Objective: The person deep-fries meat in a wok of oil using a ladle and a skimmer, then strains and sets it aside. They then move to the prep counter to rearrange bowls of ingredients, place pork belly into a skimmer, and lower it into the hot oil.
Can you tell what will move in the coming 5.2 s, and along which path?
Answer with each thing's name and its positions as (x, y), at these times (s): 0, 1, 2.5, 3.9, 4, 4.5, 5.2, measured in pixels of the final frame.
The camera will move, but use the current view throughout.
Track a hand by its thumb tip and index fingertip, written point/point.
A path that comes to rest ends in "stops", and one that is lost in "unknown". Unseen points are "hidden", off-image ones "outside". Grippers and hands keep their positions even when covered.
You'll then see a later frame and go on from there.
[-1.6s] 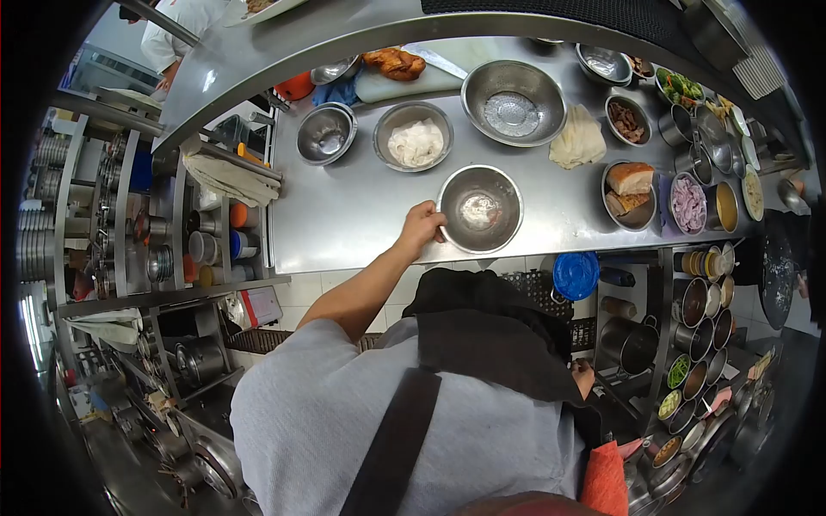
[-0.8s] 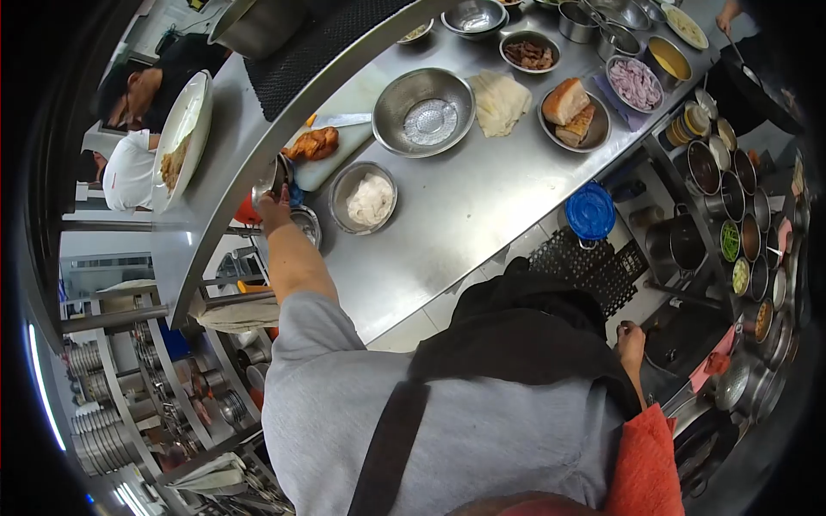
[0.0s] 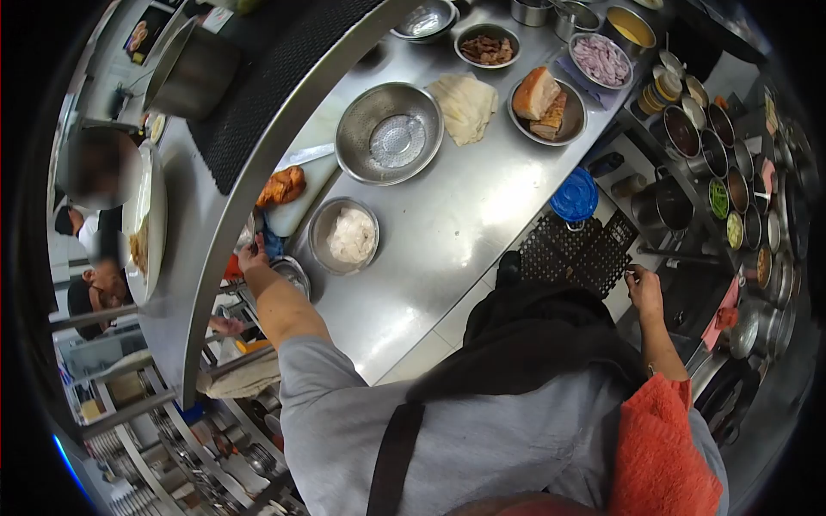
small empty steel bowl: (245, 233) (251, 285) stops
left hand: (246, 242)/(251, 237) (252, 305)/(255, 304) (515, 271)/(511, 244) (520, 280)/(514, 243) stops
right hand: (631, 274)/(632, 268) (629, 275)/(630, 269) (628, 326)/(628, 323) (627, 329)/(627, 327) (627, 327)/(627, 325) (630, 322)/(631, 319) unknown

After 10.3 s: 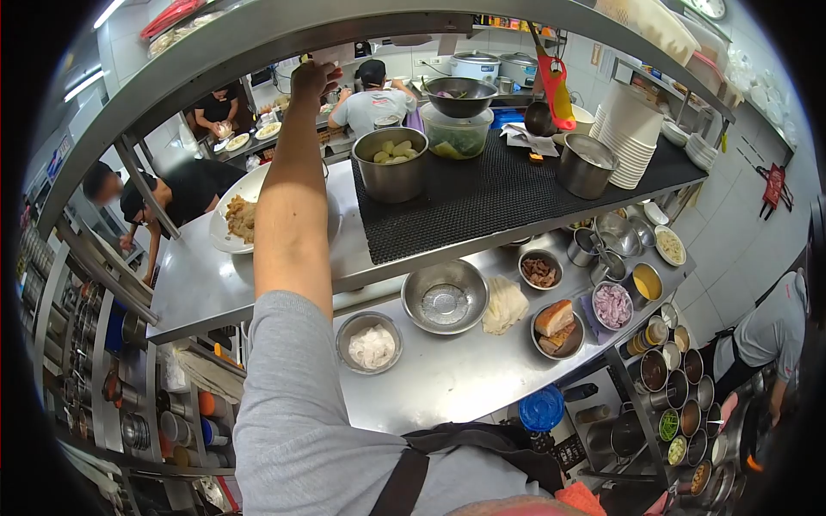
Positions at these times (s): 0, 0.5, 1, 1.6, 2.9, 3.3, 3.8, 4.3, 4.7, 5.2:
left hand: (333, 64)/(334, 64) (342, 71)/(341, 75) (410, 43)/(409, 49) (404, 51)/(407, 52) (537, 151)/(534, 127) (653, 462)/(666, 441) (550, 453)/(551, 441) (528, 424)/(523, 415) (518, 354)/(516, 351) (527, 290)/(515, 279)
right hand: (543, 475)/(549, 471) (544, 475)/(549, 472) (546, 477)/(550, 474) (541, 483)/(544, 483) (539, 491)/(542, 488) (646, 490)/(647, 488) unknown

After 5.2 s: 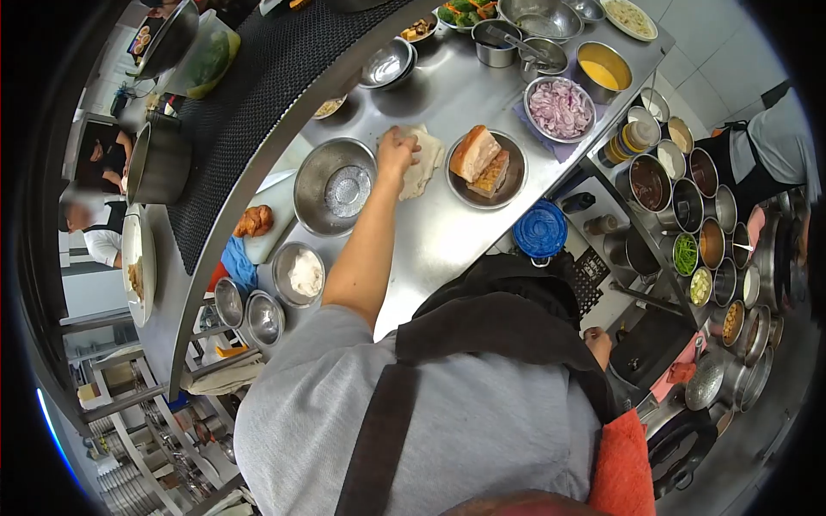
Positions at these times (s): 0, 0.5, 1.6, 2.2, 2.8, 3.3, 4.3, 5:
left hand: (415, 140)/(400, 130) (313, 112)/(317, 118) (300, 101)/(306, 96) (304, 97)/(310, 95) (316, 108)/(318, 106) (455, 187)/(450, 171) (449, 229)/(439, 208) (450, 229)/(441, 208)
right hand: (590, 331)/(590, 332) (600, 316)/(598, 318) (604, 318)/(602, 321) (601, 325)/(600, 327) (603, 326)/(601, 327) (600, 323)/(597, 324) stops

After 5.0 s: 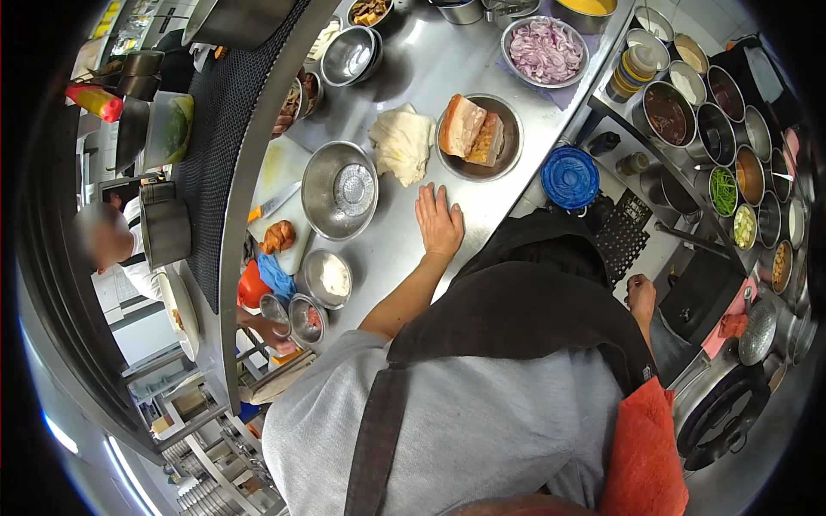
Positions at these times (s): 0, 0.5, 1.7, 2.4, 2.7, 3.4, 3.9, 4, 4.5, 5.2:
right hand: (632, 279)/(632, 281) (634, 275)/(633, 276) (634, 276)/(634, 278) (632, 270)/(632, 272) (632, 268)/(632, 269) (632, 266)/(634, 268) (626, 245)/(627, 242) (624, 239)/(625, 235) (625, 251)/(631, 245) (630, 251)/(635, 245)

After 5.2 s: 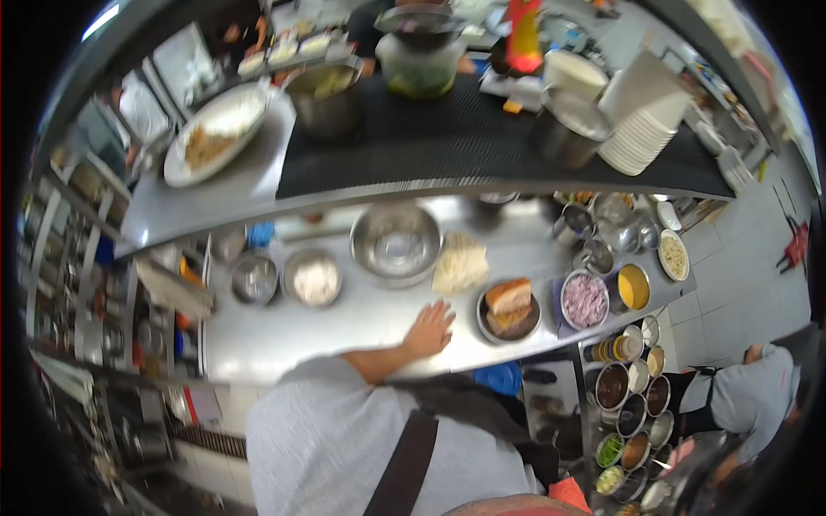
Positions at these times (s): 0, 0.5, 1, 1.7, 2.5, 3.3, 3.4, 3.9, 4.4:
right hand: (524, 448)/(529, 447) (531, 449)/(534, 448) (519, 453)/(520, 452) (518, 454)/(519, 454) (514, 459)/(515, 459) (517, 461)/(517, 461) (517, 460)/(518, 460) (515, 457)/(515, 458) (517, 452)/(518, 453)

